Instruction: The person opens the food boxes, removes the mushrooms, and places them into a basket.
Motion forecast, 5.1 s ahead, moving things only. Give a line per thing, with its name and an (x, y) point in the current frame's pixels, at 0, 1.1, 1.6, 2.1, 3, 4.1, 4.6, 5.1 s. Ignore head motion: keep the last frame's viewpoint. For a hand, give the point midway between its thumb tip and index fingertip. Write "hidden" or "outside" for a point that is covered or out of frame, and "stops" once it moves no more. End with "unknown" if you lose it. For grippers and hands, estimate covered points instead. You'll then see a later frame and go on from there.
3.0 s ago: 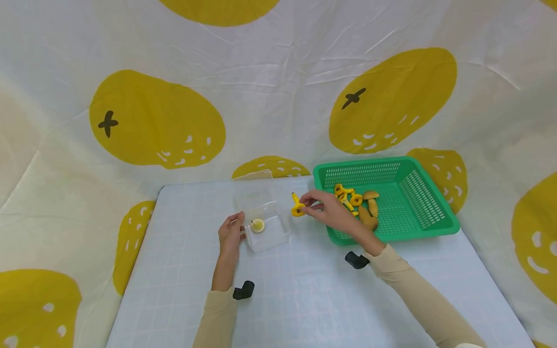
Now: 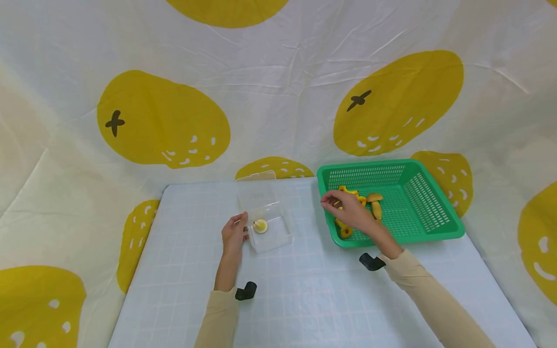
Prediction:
pale cream-capped mushroom: (260, 226) (260, 226) (260, 226) (261, 227) (289, 213) (349, 213) (359, 222) (360, 227)
right hand: (321, 206) (276, 213) (259, 221) (256, 225) (289, 206) (354, 206) (360, 215) (356, 219)

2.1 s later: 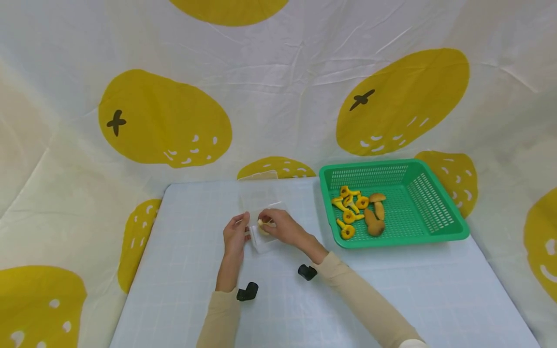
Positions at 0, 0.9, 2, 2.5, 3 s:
pale cream-capped mushroom: (263, 227) (291, 214) (351, 214) (362, 223) (363, 227)
right hand: (258, 225) (291, 206) (357, 206) (363, 216) (359, 220)

